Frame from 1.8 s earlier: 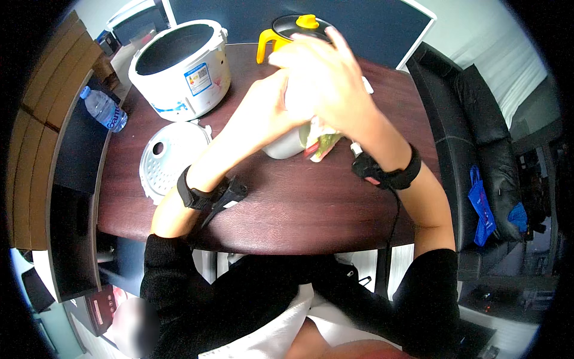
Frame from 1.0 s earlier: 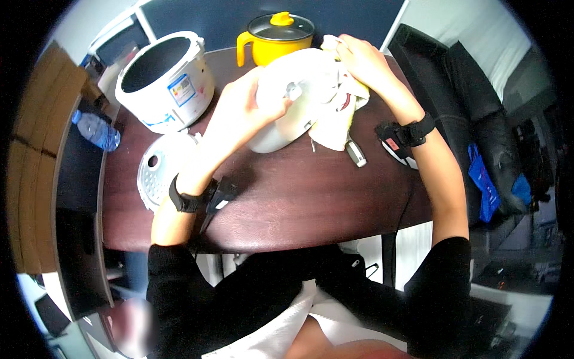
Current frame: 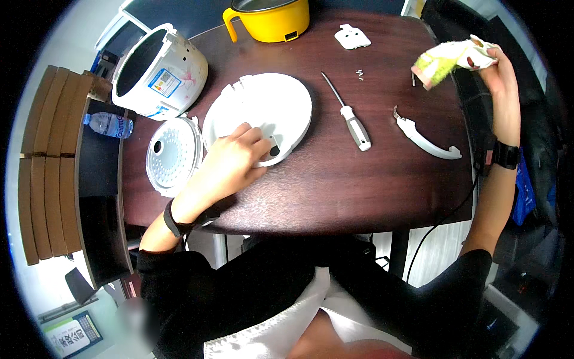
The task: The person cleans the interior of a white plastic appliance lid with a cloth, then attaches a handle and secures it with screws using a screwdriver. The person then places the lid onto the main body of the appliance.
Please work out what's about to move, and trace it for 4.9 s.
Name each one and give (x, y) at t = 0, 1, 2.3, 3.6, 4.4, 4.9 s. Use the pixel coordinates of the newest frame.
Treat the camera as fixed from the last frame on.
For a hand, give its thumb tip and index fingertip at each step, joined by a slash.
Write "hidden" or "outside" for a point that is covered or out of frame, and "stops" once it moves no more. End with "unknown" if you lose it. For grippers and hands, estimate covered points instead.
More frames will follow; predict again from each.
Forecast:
round white plastic appliance lid: (258, 117) (259, 101) (241, 105) (233, 95) (220, 87) (218, 87)
white and yellow-green cloth: (454, 58) (406, 62) (269, 74) (273, 66) (261, 57) (260, 64)
left hand: (260, 166)/(265, 150) (261, 163)/(249, 130) (197, 72)/(201, 69) (201, 78)/(205, 40) (192, 63)/(207, 30) (184, 69)/(202, 32)
right hand: (486, 47)/(481, 39) (405, 72)/(428, 56) (277, 80)/(268, 61) (286, 66)/(285, 51) (266, 68)/(270, 50) (263, 70)/(265, 61)

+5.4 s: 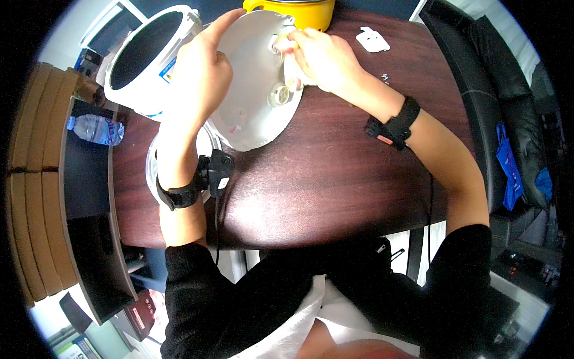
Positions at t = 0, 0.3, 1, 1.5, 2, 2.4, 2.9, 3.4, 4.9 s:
round white plastic appliance lid: (254, 82) (257, 86) (276, 104) (278, 93) (290, 127) (292, 133) (296, 141) (305, 149) (309, 149)
white and yellow-green cloth: (291, 59) (310, 105) (323, 123) (324, 96) (307, 113) (283, 115) (289, 114) (300, 120) (280, 171)
left hand: (209, 54)/(240, 13) (216, 50)/(241, 16) (235, 63)/(262, 30) (242, 53)/(265, 22) (250, 97)/(267, 64) (251, 105)/(262, 79) (261, 95)/(272, 87) (268, 98)/(283, 94) (273, 98)/(284, 93)
right hand: (295, 52)/(295, 41) (302, 91)/(297, 81) (319, 122)/(320, 112) (330, 105)/(329, 91) (310, 119)/(296, 99) (295, 111)/(286, 97) (300, 112)/(296, 99) (312, 118)/(304, 108) (286, 163)/(274, 159)

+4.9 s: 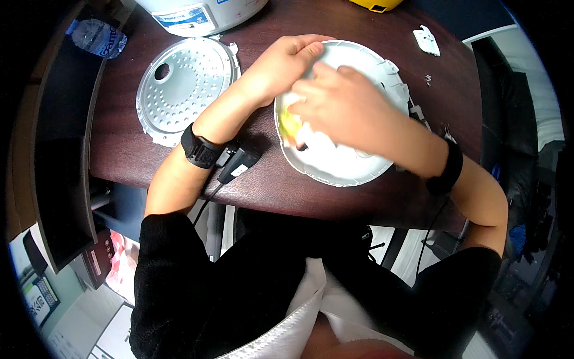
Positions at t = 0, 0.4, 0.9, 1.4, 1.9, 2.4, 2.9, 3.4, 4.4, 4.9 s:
white and yellow-green cloth: (303, 126) (298, 131) (359, 89) (290, 88) (287, 115) (341, 106) (331, 91) (294, 104) (337, 91) (334, 81)
left hand: (323, 47)/(333, 47) (323, 47)/(334, 53) (323, 46)/(337, 58) (300, 12)/(321, 45) (313, 29)/(321, 48) (311, 34)/(319, 52) (314, 42)/(323, 61) (316, 45)/(323, 61) (316, 43)/(324, 50) (314, 42)/(321, 48)
right hand: (313, 119)/(301, 110) (311, 126)/(298, 119) (371, 93)/(365, 80) (292, 84)/(293, 75) (297, 124)/(289, 115) (350, 107)/(345, 97) (336, 94)/(328, 81) (311, 100)/(299, 87) (343, 98)/(328, 83) (344, 85)/(332, 72)

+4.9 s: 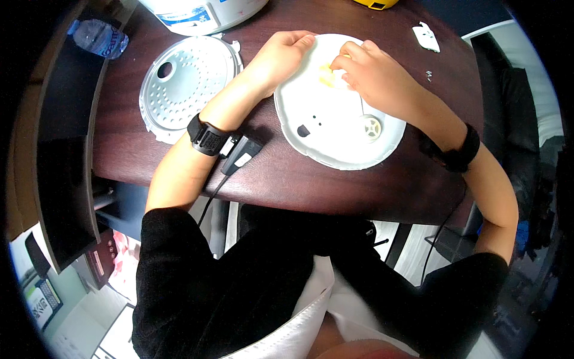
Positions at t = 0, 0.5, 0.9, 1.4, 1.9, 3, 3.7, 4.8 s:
white and yellow-green cloth: (335, 77) (342, 112) (307, 133) (333, 125) (323, 135) (333, 98) (346, 110) (332, 120)
right hand: (345, 81)/(333, 68) (315, 148)/(310, 139) (311, 129)/(304, 115) (325, 158)/(324, 146) (329, 137)/(324, 121) (341, 106)/(326, 103) (343, 107)/(334, 103) (339, 128)/(330, 118)

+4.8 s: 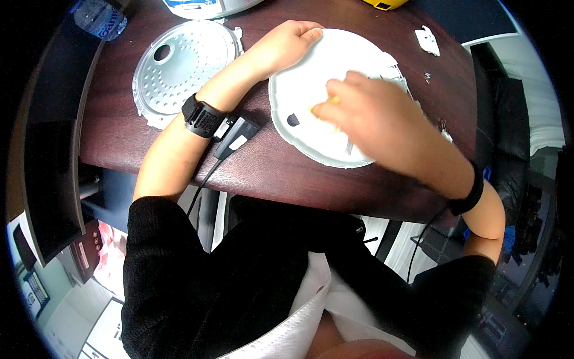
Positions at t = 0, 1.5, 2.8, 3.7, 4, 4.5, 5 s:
white and yellow-green cloth: (334, 112) (351, 92) (332, 142) (326, 139) (348, 94) (388, 116) (376, 96)
right hand: (341, 120)/(332, 110) (351, 82)/(346, 69) (343, 144)/(333, 143) (342, 136)/(325, 122) (336, 90)/(328, 75) (387, 129)/(384, 108) (366, 95)/(369, 85)

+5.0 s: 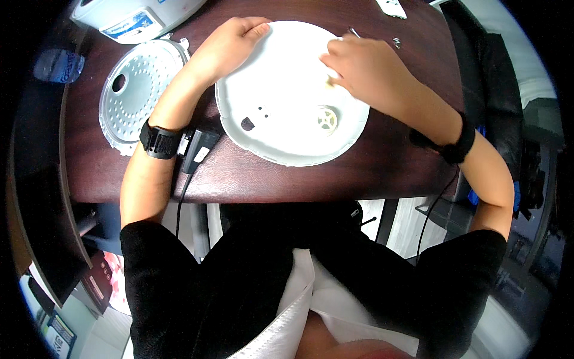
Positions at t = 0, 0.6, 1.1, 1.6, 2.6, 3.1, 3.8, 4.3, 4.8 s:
round white plastic appliance lid: (292, 93) (292, 93) (287, 76) (308, 63) (264, 31) (264, 34) (261, 39) (275, 47) (277, 49)
white and yellow-green cloth: (337, 74) (423, 45) (447, 82) (346, 4) (461, 100) (437, 56) (445, 49) stops
left hand: (270, 28)/(270, 29) (265, 27)/(271, 34) (249, 11)/(257, 14) outside outside outside (204, 13)/(202, 3) (229, 22)/(217, 12) (231, 27)/(218, 10)
right hand: (328, 74)/(328, 64) (422, 55)/(425, 38) (439, 79)/(440, 70) (324, 31)/(333, 20) (465, 87)/(447, 76) (438, 51)/(443, 44) (412, 72)/(413, 66) (398, 63)/(401, 59) (375, 92)/(378, 67)

